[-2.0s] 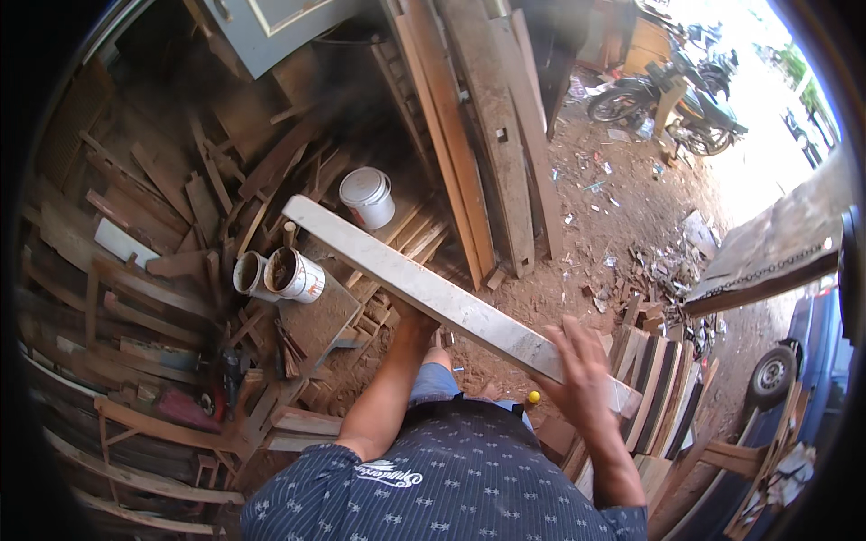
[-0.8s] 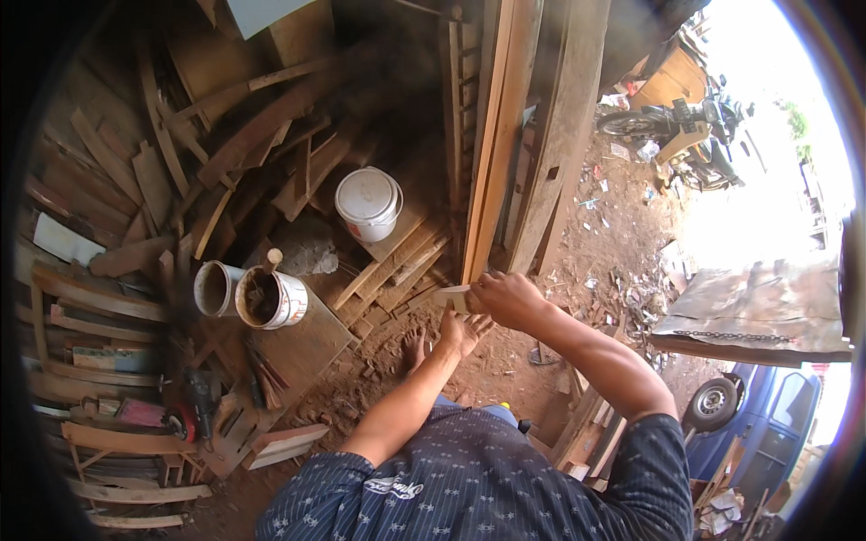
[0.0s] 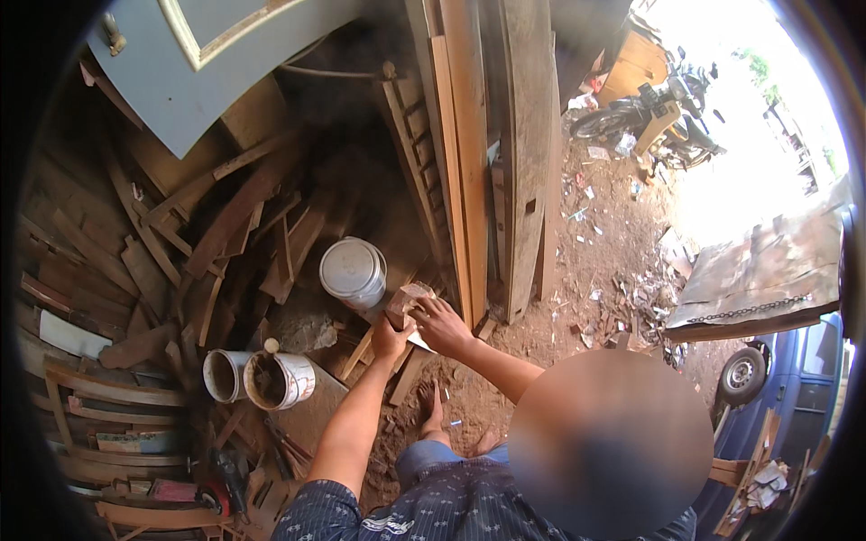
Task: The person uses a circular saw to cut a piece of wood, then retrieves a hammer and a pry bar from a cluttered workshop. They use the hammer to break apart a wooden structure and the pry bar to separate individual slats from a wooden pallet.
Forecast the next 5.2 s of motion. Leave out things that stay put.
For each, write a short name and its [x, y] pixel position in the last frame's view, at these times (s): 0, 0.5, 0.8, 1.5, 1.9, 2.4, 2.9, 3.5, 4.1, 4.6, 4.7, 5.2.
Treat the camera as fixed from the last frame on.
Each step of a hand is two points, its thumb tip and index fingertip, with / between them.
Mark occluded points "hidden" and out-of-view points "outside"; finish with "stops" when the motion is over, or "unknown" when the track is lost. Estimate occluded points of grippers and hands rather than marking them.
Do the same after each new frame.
white-painted wooden beam: [410, 311] [456, 312] stops
narrow orange-brown plank: [451, 176] [451, 176] [448, 179] [402, 268] [434, 335] [415, 307] [418, 274] [551, 206] [547, 160] [536, 239] stops
wide orange-brown boards: [468, 135] [468, 135] [461, 99] [378, 151] [402, 219] [614, 158] [544, 130] [523, 235] stops
slatted wooden panel with dark brown back: [417, 156] [417, 156] [417, 156] [417, 156] [417, 156] [417, 156] [417, 156] [417, 156] [446, 193] [531, 219] [550, 233] [619, 388]
left hand: [413, 325]/[390, 311] [417, 278]/[388, 263] [452, 150]/[423, 134] [427, 238]/[399, 227] [469, 316]/[447, 298] [465, 293]/[459, 273] [504, 267]/[495, 252] [626, 121]/[612, 121] [406, 124]/[372, 138] [547, 232]/[500, 211] [578, 264]/[535, 241] [564, 406]/[557, 402]
right hand: [423, 329]/[413, 311] [470, 219]/[487, 201] [455, 115]/[477, 113] [497, 185]/[485, 162] [575, 235]/[541, 233] [693, 147]/[660, 160] [603, 134]/[583, 141] [594, 187]/[573, 184] [565, 194]/[568, 196] [598, 232]/[586, 210] [635, 272]/[616, 234] [711, 423]/[706, 406]

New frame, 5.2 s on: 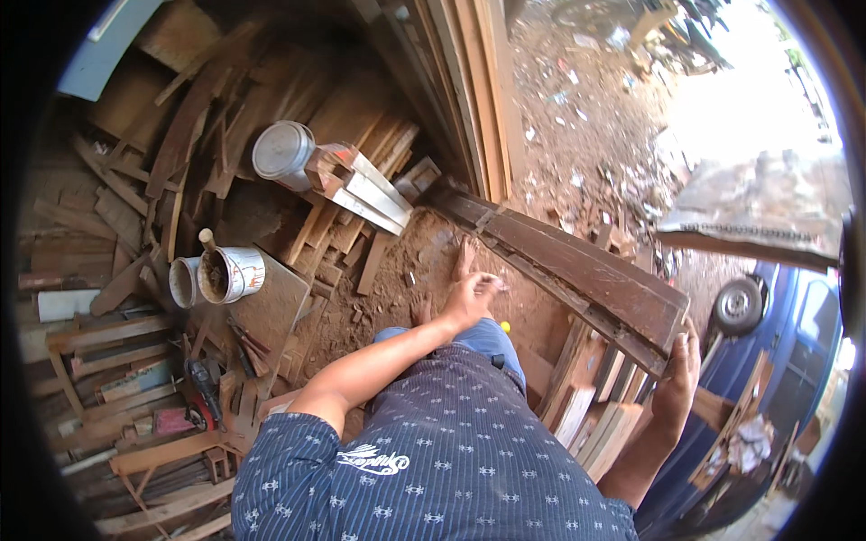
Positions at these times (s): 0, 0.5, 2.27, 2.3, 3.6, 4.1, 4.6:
slatted wooden panel with dark brown back: [568, 270] [516, 351] [533, 436] [534, 433] [577, 460] [567, 437] [580, 428]
left hand: [500, 285]/[496, 281] [470, 301]/[482, 308] [517, 420]/[522, 423] [512, 414]/[519, 419] [550, 489]/[543, 475] [377, 463]/[377, 459] [297, 375]/[297, 373]
right hand: [685, 340]/[682, 315] [566, 452]/[588, 437] [535, 509]/[551, 500] [534, 510]/[549, 501] [518, 526]/[529, 528] [506, 510]/[524, 506] [477, 515]/[496, 511]

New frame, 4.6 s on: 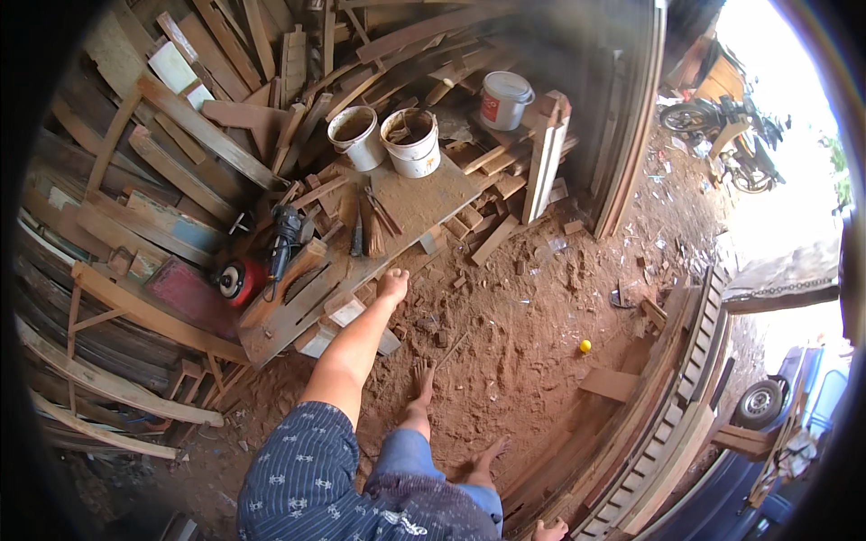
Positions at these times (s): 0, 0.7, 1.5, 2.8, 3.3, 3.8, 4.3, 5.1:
red-handled metal pincers: [380, 212] [393, 214] [495, 370] [582, 494] [641, 454] [662, 454] [665, 473] [689, 467]
left hand: [410, 271]/[405, 275] [402, 225]/[408, 228] [440, 192]/[435, 182] [457, 309]/[453, 292] [575, 368]/[567, 356] [658, 406]/[639, 392] [661, 404]/[645, 385] [680, 425]/[672, 404]
right hand: [541, 520]/[563, 517] [515, 435]/[530, 429] [495, 373]/[496, 366] [566, 491]/[566, 489] [628, 459]/[627, 450] [651, 470]/[648, 460] [651, 490]/[649, 478] [681, 486]/[677, 470]

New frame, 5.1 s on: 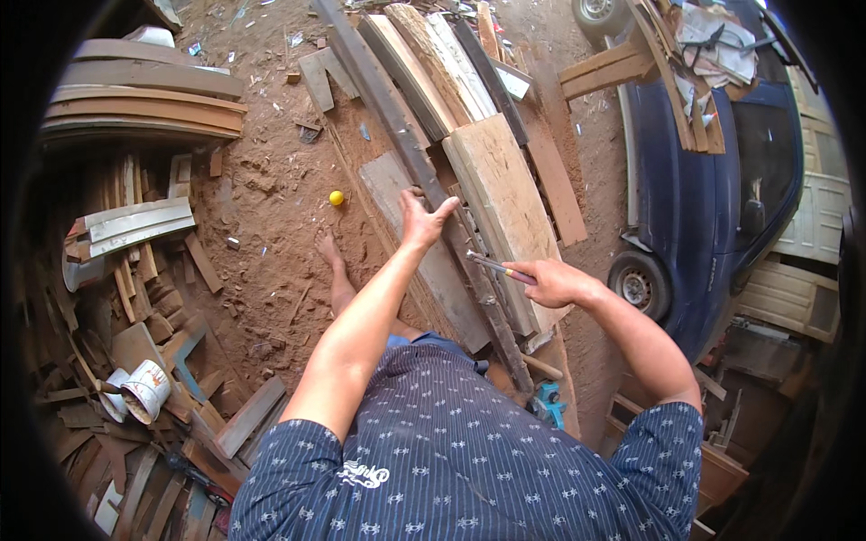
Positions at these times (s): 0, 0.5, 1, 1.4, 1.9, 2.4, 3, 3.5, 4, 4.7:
slatted wooden panel with dark brown back: [433, 196] [431, 191] [425, 183] [428, 176] [430, 202] [410, 210] [400, 197] stops
red-handled metal pincers: [505, 270] [517, 240] [510, 242] [504, 326] [522, 289] [519, 304] [476, 328] [427, 330] [368, 301] [344, 260]
left hand: [456, 200]/[418, 191] [463, 200]/[425, 190] [465, 202]/[425, 192] [475, 199]/[430, 190] [444, 203]/[414, 198] [401, 224]/[383, 216] [450, 286]/[458, 288] [330, 299]/[337, 295] [145, 420]/[150, 411] [210, 271]/[217, 269]
right hand: [533, 288]/[509, 265] [549, 252]/[521, 241] [525, 250]/[531, 257] [513, 344]/[511, 320] [525, 310]/[526, 281] [513, 327]/[518, 306] [487, 351]/[484, 326] [449, 345]/[435, 321] [386, 325]/[375, 300] [343, 287]/[347, 267]

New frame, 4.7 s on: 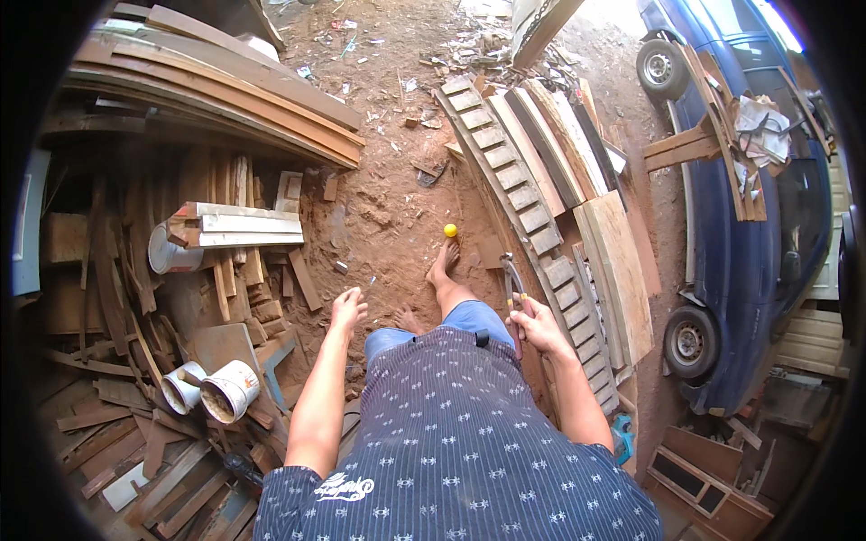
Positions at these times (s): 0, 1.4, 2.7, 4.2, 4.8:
slatted wooden panel with dark brown back: [548, 250] [507, 191] [527, 169] [521, 160] [524, 151]
red-handled metal pincers: [514, 295] [487, 126] [503, 144] [526, 107] [523, 98]
left hand: [357, 289]/[358, 289] [460, 110]/[439, 122] [489, 101]/[467, 109] [493, 94]/[469, 95] [500, 93]/[475, 94]
right hand: [515, 316]/[513, 301] [495, 130]/[488, 135] [499, 145]/[501, 154] [541, 104]/[541, 112] [541, 95]/[552, 106]

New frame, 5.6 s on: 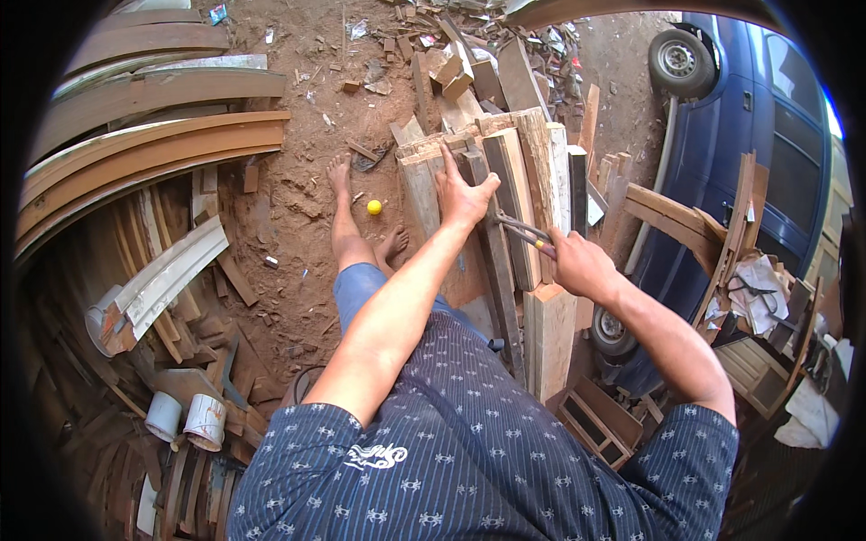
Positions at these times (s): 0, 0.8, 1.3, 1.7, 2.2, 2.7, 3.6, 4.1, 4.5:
slatted wooden panel with dark brown back: [498, 257] [500, 266] [496, 261] [483, 259] [474, 272] [490, 278] [482, 261] stops
red-handled metal pincers: [533, 237] [533, 232] [508, 270] [509, 284] [534, 294] [497, 316] [526, 215] [528, 224] [528, 223]
left hand: [496, 180]/[436, 144] [501, 185]/[441, 148] [498, 190]/[436, 152] [487, 190]/[444, 149] [442, 171]/[423, 159] [486, 281]/[490, 275] [490, 260]/[487, 249] [489, 268]/[488, 259] [489, 270]/[489, 262]
right hand: [546, 248]/[559, 244] [557, 262]/[557, 259] [509, 292]/[520, 265] [517, 315]/[521, 291] [522, 317]/[527, 297] [499, 340]/[503, 316] [540, 239]/[536, 223] [527, 243]/[530, 222] [527, 246]/[530, 221]

